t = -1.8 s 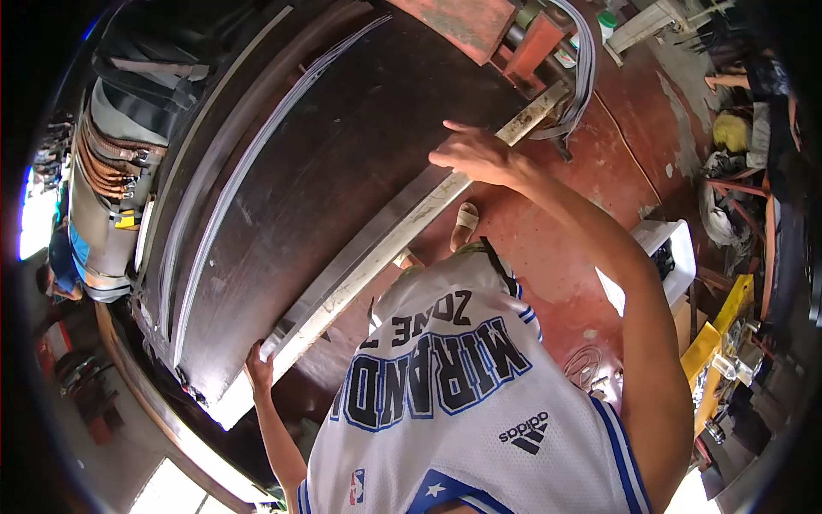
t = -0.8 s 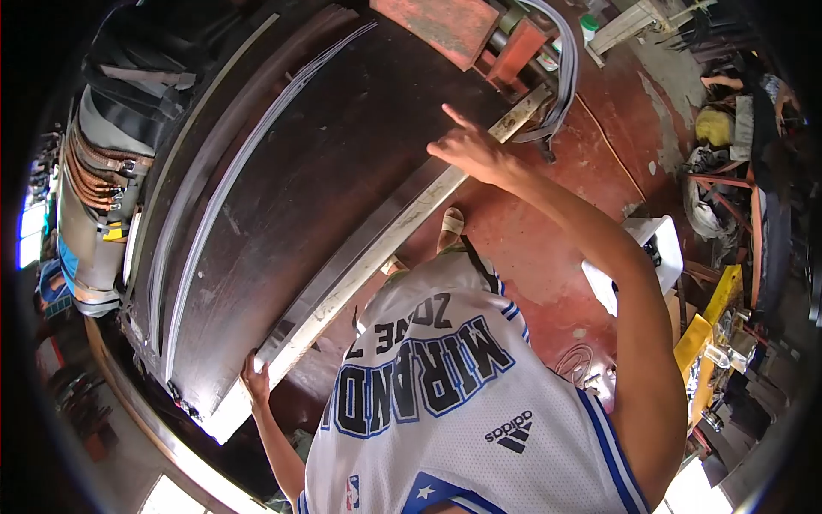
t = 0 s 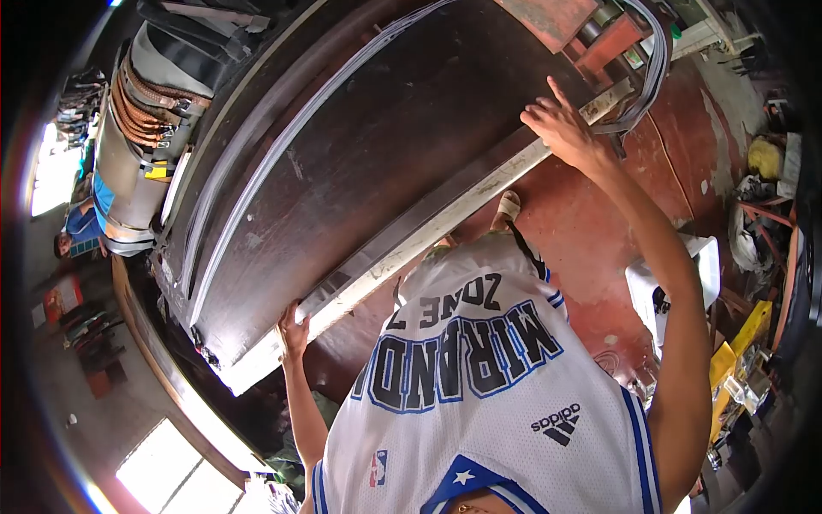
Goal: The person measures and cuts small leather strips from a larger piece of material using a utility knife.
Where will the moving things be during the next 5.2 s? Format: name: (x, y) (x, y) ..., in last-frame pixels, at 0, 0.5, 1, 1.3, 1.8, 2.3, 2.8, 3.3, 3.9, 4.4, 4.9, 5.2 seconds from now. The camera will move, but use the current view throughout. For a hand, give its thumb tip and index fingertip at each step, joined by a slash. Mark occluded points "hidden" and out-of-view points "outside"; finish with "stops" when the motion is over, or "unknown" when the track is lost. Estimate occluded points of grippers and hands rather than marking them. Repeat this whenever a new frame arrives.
stack of dark leather strips: (411, 218) (411, 221) (446, 172) (446, 172) (428, 107) (429, 103) (424, 108) (424, 112) (424, 112) (428, 111) stops
left hand: (307, 315)/(296, 300) (308, 314)/(297, 300) (351, 237)/(340, 215) (441, 114)/(435, 96) (428, 107)/(428, 93) (425, 108)/(422, 91) (430, 111)/(428, 93) (432, 116)/(428, 99) (436, 116)/(430, 99) (442, 111)/(441, 98) stops
right hand: (537, 125)/(526, 119) (491, 169)/(484, 156) (477, 177)/(478, 159) (517, 224)/(516, 218) (517, 188)/(515, 182) (459, 114)/(465, 93) (452, 116)/(460, 96) (454, 116)/(461, 98) (453, 116)/(458, 100) (453, 117)/(462, 100) stops

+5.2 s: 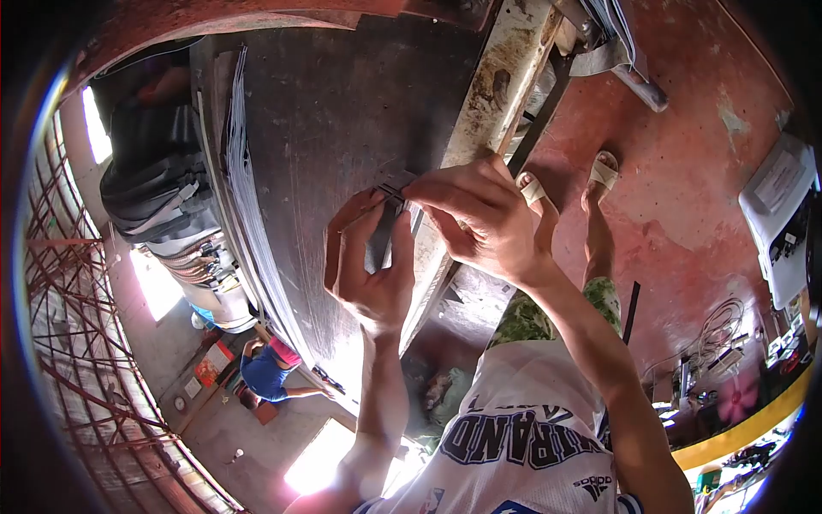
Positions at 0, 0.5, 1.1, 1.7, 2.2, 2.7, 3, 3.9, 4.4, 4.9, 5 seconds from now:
stack of dark leather strips: (387, 216) (381, 220) (382, 215) (391, 212) (395, 216) (404, 225) (406, 222) (413, 220) stops
thin metal blade: (361, 215) (355, 215) (343, 219) (348, 217) (335, 216) (334, 214) (334, 213) (346, 217) stops
left hand: (400, 214)/(383, 201) (400, 217)/(372, 205) (399, 214)/(359, 207) (396, 215)/(369, 208) (387, 213)/(360, 205) (385, 224)/(360, 207) (381, 219)/(358, 209) (387, 218)/(379, 213) (396, 215)/(375, 213) (387, 217)/(369, 211) (387, 217)/(368, 212)
right hand: (432, 204)/(414, 192) (428, 206)/(412, 191) (423, 214)/(416, 195) (435, 216)/(429, 190) (503, 177)/(512, 169) (543, 185)/(548, 178) (549, 182)/(554, 174) (541, 187)/(546, 177) (544, 181)/(549, 170) (552, 178)/(556, 168) (551, 183)/(554, 172)

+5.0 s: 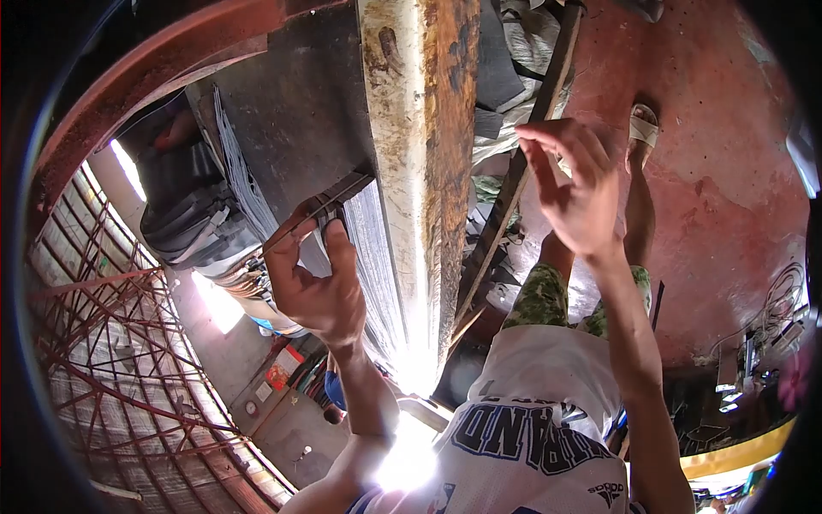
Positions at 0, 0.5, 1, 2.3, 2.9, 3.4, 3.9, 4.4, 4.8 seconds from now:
stack of dark leather strips: (360, 221) (333, 225) (329, 230) (335, 226) (334, 222) stops
left hand: (331, 223)/(311, 222) (335, 227)/(308, 229) (347, 223)/(313, 226) (355, 225)/(321, 224) (352, 222)/(323, 223) (354, 220)/(321, 225) (348, 222)/(318, 224) stops
right hand: (523, 148)/(519, 133) (369, 219)/(353, 198) (364, 213)/(353, 201) (374, 211)/(355, 196) (373, 212)/(350, 196) (372, 215)/(353, 197) (374, 215)/(344, 200) (375, 228)/(345, 209) (377, 219)/(345, 205)

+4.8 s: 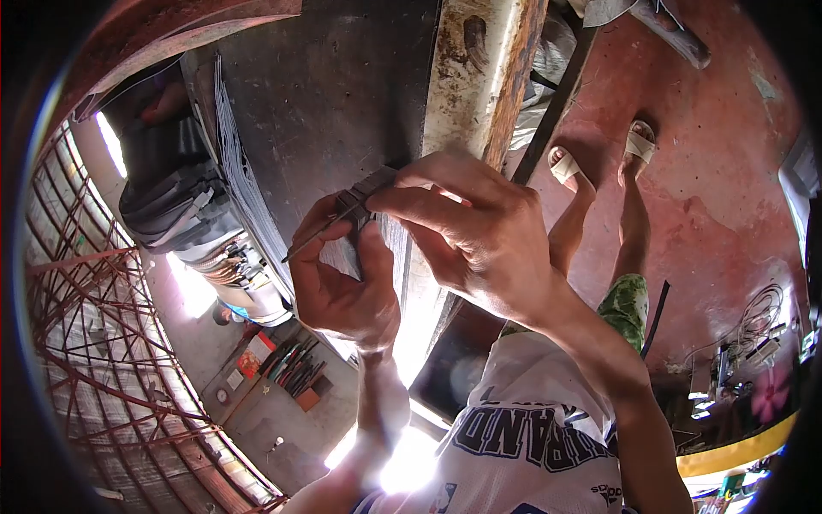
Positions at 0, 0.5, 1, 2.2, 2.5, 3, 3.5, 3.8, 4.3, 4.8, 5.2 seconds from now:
left hand: (372, 221)/(344, 222) (363, 231)/(334, 226) (359, 233)/(332, 227) (376, 232)/(344, 229) stops
right hand: (413, 220)/(386, 202) (406, 218)/(380, 200) (401, 218)/(380, 203) (393, 218)/(384, 195) (397, 220)/(382, 196) (402, 220)/(383, 199) (402, 220)/(384, 200) (403, 219)/(383, 201) (407, 210)/(389, 187) (411, 211)/(391, 194) (415, 213)/(392, 194)

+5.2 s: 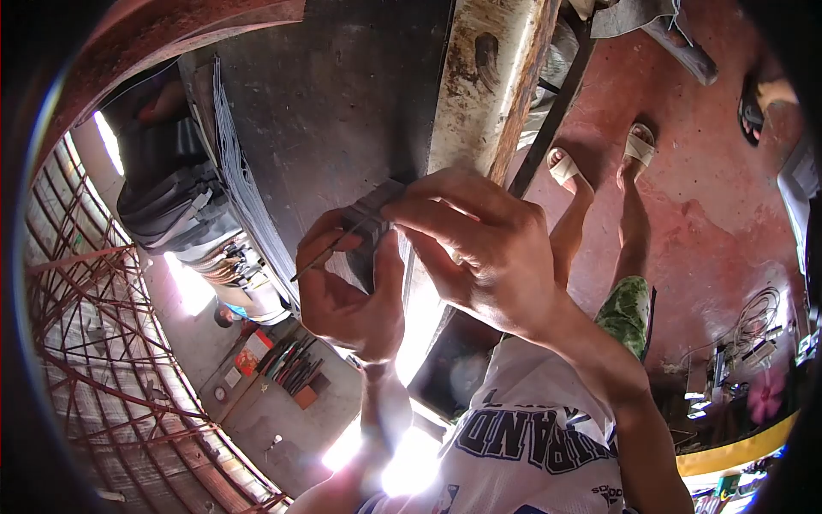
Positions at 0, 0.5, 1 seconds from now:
thin metal blade: (325, 252) (324, 252) (333, 232)
left hand: (392, 235)/(350, 235) (393, 230)/(349, 229) (402, 216)/(355, 210)
right hand: (420, 227)/(398, 210) (419, 225)/(402, 199) (435, 204)/(408, 186)

